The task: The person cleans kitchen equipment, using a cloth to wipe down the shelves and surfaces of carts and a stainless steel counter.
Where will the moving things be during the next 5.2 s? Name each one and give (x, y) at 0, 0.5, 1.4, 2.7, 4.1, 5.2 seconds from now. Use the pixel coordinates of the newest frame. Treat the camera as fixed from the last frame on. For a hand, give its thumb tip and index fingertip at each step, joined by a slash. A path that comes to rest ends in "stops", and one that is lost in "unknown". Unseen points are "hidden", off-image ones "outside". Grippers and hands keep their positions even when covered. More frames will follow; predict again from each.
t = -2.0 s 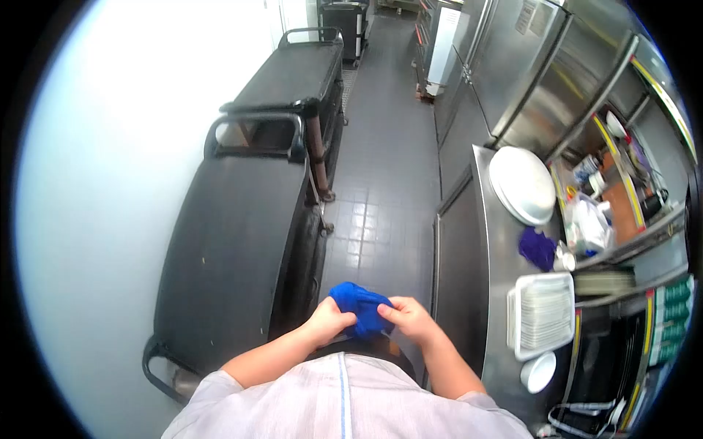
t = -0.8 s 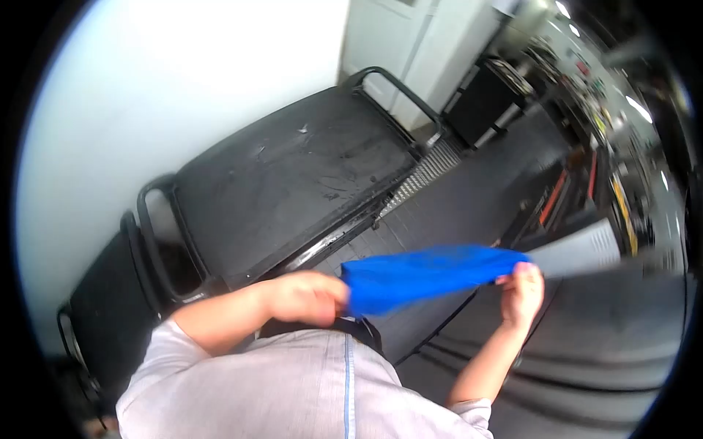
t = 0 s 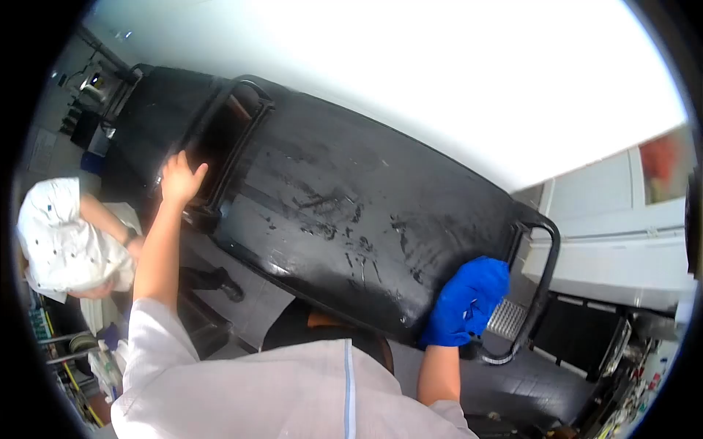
blue cloth: (469, 301) (451, 187) (398, 178) (456, 215) (235, 209) (415, 186)
left hand: (202, 166)/(183, 149) (201, 142)/(194, 119) (200, 141)/(197, 118) (201, 151)/(199, 126) (202, 143)/(201, 122) (188, 153)/(188, 133)
right hand: (492, 281)/(486, 285) (447, 165)/(446, 172) (399, 180)/(413, 169) (455, 191)/(478, 203) (225, 246)/(225, 234) (385, 170)/(401, 163)

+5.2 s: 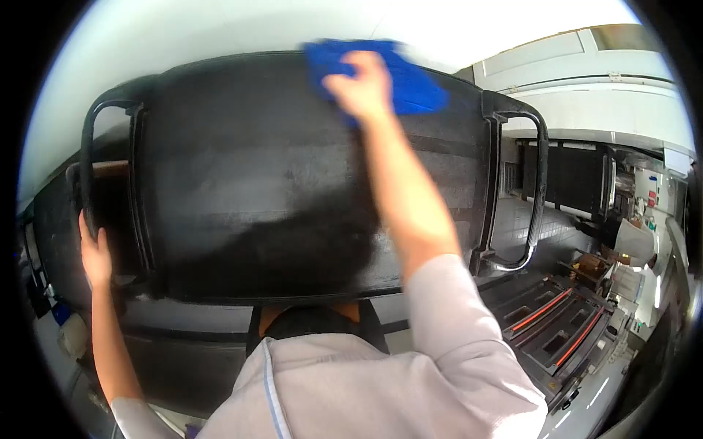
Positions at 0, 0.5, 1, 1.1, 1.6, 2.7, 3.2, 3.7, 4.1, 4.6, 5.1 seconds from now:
blue cloth: (379, 79) (434, 203) (183, 249) (218, 242) (186, 169) (457, 290) (480, 308) (461, 319) (597, 272) (570, 211) (323, 34)
left hand: (97, 228)/(83, 208) (107, 229)/(88, 210) (104, 223)/(86, 204) (105, 222)/(88, 202) (112, 223)/(95, 203) (107, 208)/(94, 191) (107, 207)/(94, 190) (107, 202)/(95, 185) unknown
right hand: (331, 77)/(346, 60) (496, 195)/(505, 162) (188, 267)/(169, 247) (250, 253)/(226, 232) (189, 203)/(191, 182) (461, 277)/(463, 255) (474, 310)/(485, 296) (474, 306)/(481, 295) (554, 266)/(580, 260) (553, 216)/(570, 211) (288, 43)/(313, 27)

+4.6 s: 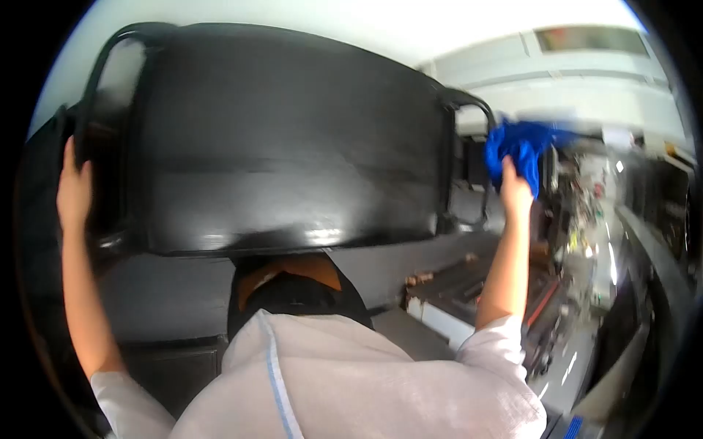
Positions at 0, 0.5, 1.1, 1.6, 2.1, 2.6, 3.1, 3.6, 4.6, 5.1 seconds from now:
blue cloth: (520, 151) (313, 16) (112, 63) (56, 204) (117, 333) (171, 372) (119, 355) (106, 381) (117, 403) (115, 391)
purple cloth: hidden (149, 429) (149, 429) (149, 429) (149, 429) (149, 429) (149, 435) (134, 413) hidden (134, 421)
left hand: (82, 160)/(72, 134) (89, 131)/(70, 109) (66, 180)/(43, 179) (51, 234)/(32, 221) (111, 350)/(100, 325) (160, 390)/(147, 368) (134, 431)/(138, 437) (120, 411)/(115, 412) unknown
right hand: (507, 154)/(519, 154) (282, 19)/(303, 11) (92, 66)/(100, 54) (46, 201)/(51, 189) (89, 300)/(82, 283) (141, 339)/(139, 337) (100, 353)/(105, 340) (93, 382)/(101, 369) (108, 407)/(113, 396) (105, 392)/(110, 382)

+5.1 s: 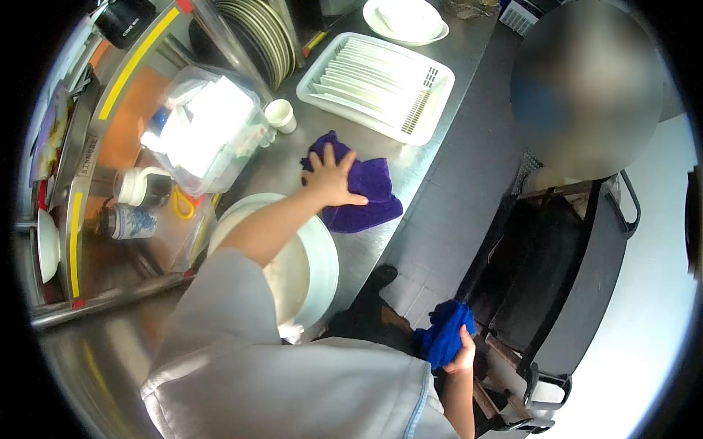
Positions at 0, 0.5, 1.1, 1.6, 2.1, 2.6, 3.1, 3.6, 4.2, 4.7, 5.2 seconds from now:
blue cloth: (446, 334) (457, 325) (479, 363) (465, 434) outside outside outside outside outside outside (436, 412)
purple cloth: (358, 189) (436, 278) (328, 197) (328, 197) (328, 197) (328, 197) (328, 197) (328, 197) (328, 197) (328, 197) hidden
left hand: (361, 201)/(351, 154) (444, 278)/(460, 245) (442, 321)/(444, 308) (468, 422)/(470, 417) outside outside outside outside outside (454, 399)/(470, 390) (467, 403)/(474, 396)
right hand: (465, 324)/(449, 311) (482, 313)/(463, 295) (502, 369)/(485, 342) outside outside outside outside outside outside outside (439, 404)/(447, 404)

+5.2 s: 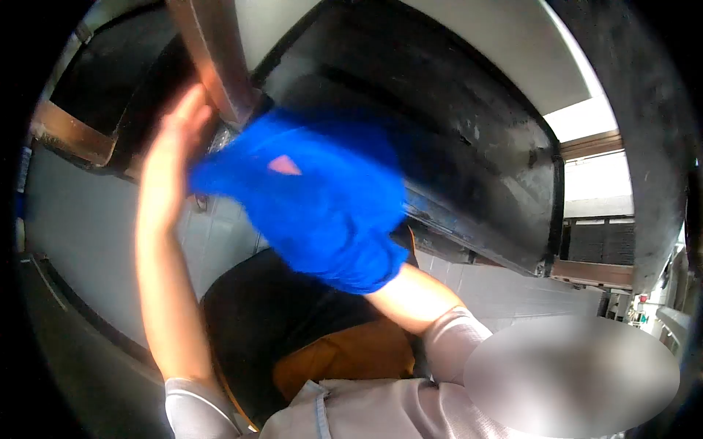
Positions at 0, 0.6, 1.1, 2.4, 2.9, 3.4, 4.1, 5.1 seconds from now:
blue cloth: (313, 198) (539, 219) (453, 63) (392, 157) (476, 172) (495, 216) (291, 233) (530, 325)
left hand: (173, 115)/(199, 88) (242, 136)/(193, 93) (286, 161)/(202, 105) (233, 134)/(219, 99) (211, 119)/(217, 105) (214, 121)/(220, 105) (156, 130)/(185, 104) (228, 123)/(220, 102)
right hand: (257, 207)/(256, 171) (545, 207)/(553, 196) (418, 58)/(426, 44) (397, 173)/(399, 133) (391, 149)/(411, 118) (510, 198)/(511, 178) (307, 173)/(301, 170) (553, 275)/(552, 269)

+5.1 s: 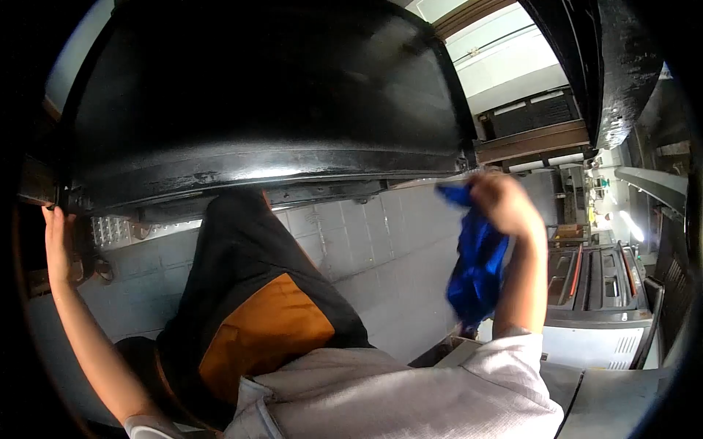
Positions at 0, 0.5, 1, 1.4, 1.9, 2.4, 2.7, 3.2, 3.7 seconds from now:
blue cloth: (476, 258) (403, 80) (91, 221) (106, 311) (110, 320) (107, 359) (126, 321) (102, 347) (128, 326)
left hand: (54, 205)/(51, 185) (62, 201)/(50, 193) (39, 205)/(51, 178) (63, 289)/(63, 264) (84, 321)/(80, 311) (68, 325)/(59, 311) (96, 345)/(91, 328) unknown
right hand: (481, 185)/(477, 177) (382, 50)/(383, 38) (92, 233)/(78, 235) (118, 305)/(98, 292) (117, 317)/(105, 293) (287, 195)/(287, 195) (162, 308)/(138, 273) (162, 280)/(153, 263) (94, 225)/(104, 240)

